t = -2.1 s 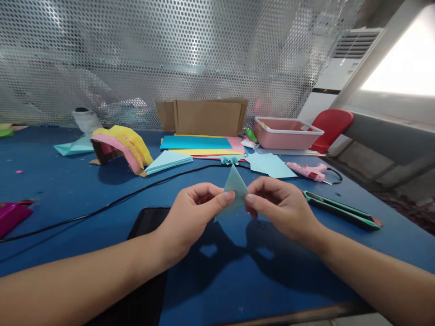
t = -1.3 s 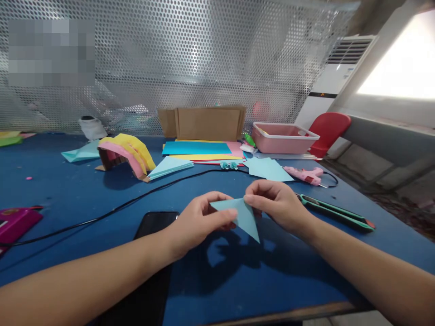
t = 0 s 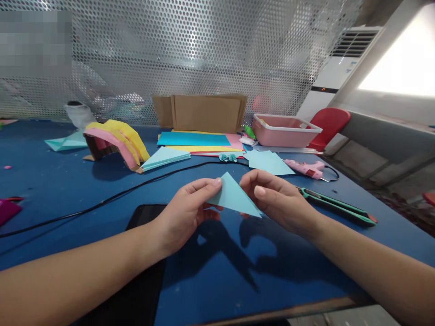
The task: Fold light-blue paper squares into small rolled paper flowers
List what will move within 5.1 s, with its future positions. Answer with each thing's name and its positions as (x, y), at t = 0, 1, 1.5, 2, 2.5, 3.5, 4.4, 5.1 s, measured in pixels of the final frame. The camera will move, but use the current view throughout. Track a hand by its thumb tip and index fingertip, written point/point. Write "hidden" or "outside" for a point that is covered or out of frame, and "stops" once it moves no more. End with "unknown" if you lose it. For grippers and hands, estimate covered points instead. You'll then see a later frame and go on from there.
light-blue folded paper: (231, 196) (229, 196) (231, 199) (237, 215) (227, 191) (239, 194) (237, 206) (239, 210)
left hand: (225, 178)/(226, 191) (238, 198)/(231, 186) (245, 210)/(234, 187) (246, 221)/(226, 180) (222, 185)/(210, 175) (240, 202)/(234, 204) (239, 198)/(232, 209) (236, 205)/(231, 220)
right hand: (251, 189)/(244, 190) (234, 197)/(241, 198) (235, 197)/(249, 203) (238, 197)/(243, 199) (234, 207)/(245, 210) (246, 193)/(249, 194) (250, 206)/(241, 216) (234, 208)/(240, 214)

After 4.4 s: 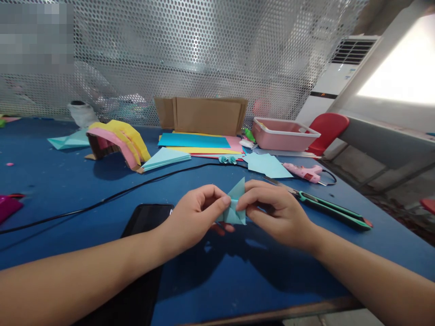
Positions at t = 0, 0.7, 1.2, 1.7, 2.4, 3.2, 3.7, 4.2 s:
light-blue folded paper: (235, 205) (236, 209) (240, 214) (236, 200) (231, 206) (232, 220) (235, 217) (238, 220)
left hand: (237, 197)/(230, 208) (234, 204)/(229, 218) (235, 206)/(229, 221) (230, 196)/(225, 209) (230, 194)/(224, 184) (237, 206)/(239, 198) (237, 203)/(234, 200) (238, 207)/(229, 195)
right hand: (247, 205)/(238, 215) (232, 206)/(238, 213) (234, 212)/(241, 213) (245, 194)/(247, 190) (244, 206)/(227, 212) (234, 204)/(243, 204) (238, 204)/(240, 209) (239, 201)/(245, 206)

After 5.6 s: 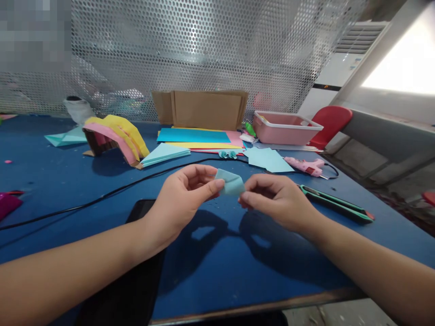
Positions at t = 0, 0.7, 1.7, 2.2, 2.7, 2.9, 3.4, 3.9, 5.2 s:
light-blue folded paper: (230, 183) (226, 190) (230, 194) (230, 195) (233, 211) (231, 207) (222, 189) (233, 196) (226, 203)
left hand: (230, 182)/(218, 176) (233, 195)/(219, 183) (238, 203)/(236, 183) (238, 201)/(236, 184) (244, 211)/(234, 208) (244, 208)/(230, 214) (230, 184)/(220, 194) (239, 198)/(237, 198) (232, 195)/(228, 197)
right hand: (238, 196)/(244, 202) (241, 201)/(234, 205) (233, 196)/(240, 200) (231, 199)/(241, 203) (231, 202)/(240, 209) (233, 199)/(237, 209) (239, 202)/(244, 208) (236, 186)/(241, 202) (226, 215)/(234, 209)

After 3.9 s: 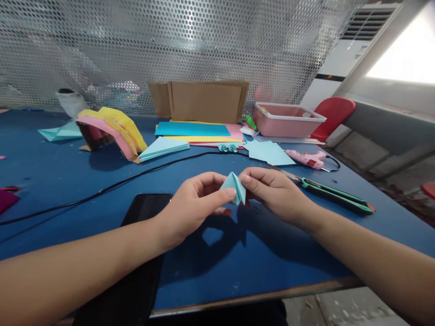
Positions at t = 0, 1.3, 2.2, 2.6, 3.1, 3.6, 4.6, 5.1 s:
light-blue folded paper: (234, 188) (227, 196) (229, 191) (228, 186) (227, 187) (229, 185) (230, 189) (227, 190)
left hand: (241, 190)/(238, 191) (233, 187)/(229, 189) (236, 182)/(237, 189) (236, 191)/(230, 174) (239, 193)/(230, 180) (239, 192)/(231, 182) (235, 184)/(233, 179) (231, 180)/(228, 178)
right hand: (237, 177)/(242, 194) (227, 208)/(235, 202) (232, 199)/(242, 200) (236, 189)/(235, 193) (233, 188)/(240, 199) (232, 201)/(245, 204) (243, 183)/(236, 188) (241, 191)/(234, 194)

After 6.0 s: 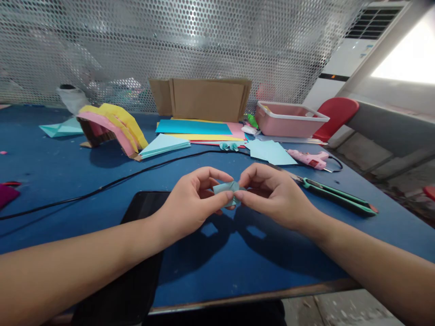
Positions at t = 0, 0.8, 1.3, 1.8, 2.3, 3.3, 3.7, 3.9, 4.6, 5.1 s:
light-blue folded paper: (229, 191) (225, 185) (233, 193) (234, 192) (233, 189) (233, 194) (231, 196) (231, 195) (228, 191) (226, 205)
left hand: (241, 195)/(231, 184) (236, 184)/(222, 175) (239, 197)/(230, 182) (239, 195)/(233, 191) (236, 186)/(230, 177) (236, 189)/(231, 180) (235, 189)/(229, 181) (235, 189)/(230, 181) (239, 193)/(227, 179) (236, 200)/(218, 190)
right hand: (235, 195)/(244, 191) (250, 179)/(253, 175) (241, 192)/(225, 177) (235, 197)/(230, 183) (243, 185)/(227, 173) (238, 188)/(242, 201) (234, 202)/(246, 206) (232, 200)/(245, 205) (232, 190)/(242, 200) (233, 193)/(239, 205)

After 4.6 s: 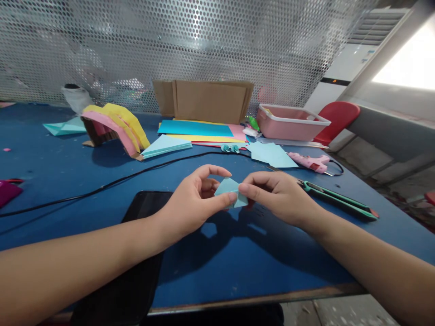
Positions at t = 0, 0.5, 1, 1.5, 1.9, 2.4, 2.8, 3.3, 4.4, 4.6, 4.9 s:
light-blue folded paper: (230, 192) (228, 206) (226, 187) (225, 185) (230, 195) (229, 193) (228, 195) (230, 197) (229, 186) (226, 188) (226, 194)
left hand: (242, 194)/(230, 180) (239, 201)/(221, 191) (234, 180)/(219, 170) (241, 192)/(230, 175) (242, 193)/(236, 184) (241, 192)/(235, 183) (243, 195)/(233, 187) (242, 194)/(234, 184) (242, 198)/(233, 182) (240, 199)/(232, 181) (241, 204)/(233, 185)
right hand: (234, 191)/(244, 201) (235, 194)/(241, 206) (236, 199)/(242, 185) (239, 191)/(238, 193) (241, 190)/(245, 192) (239, 191)/(244, 197) (238, 193)/(243, 200) (238, 197)/(242, 205) (239, 190)/(240, 183) (241, 192)/(241, 195) (236, 198)/(242, 205)

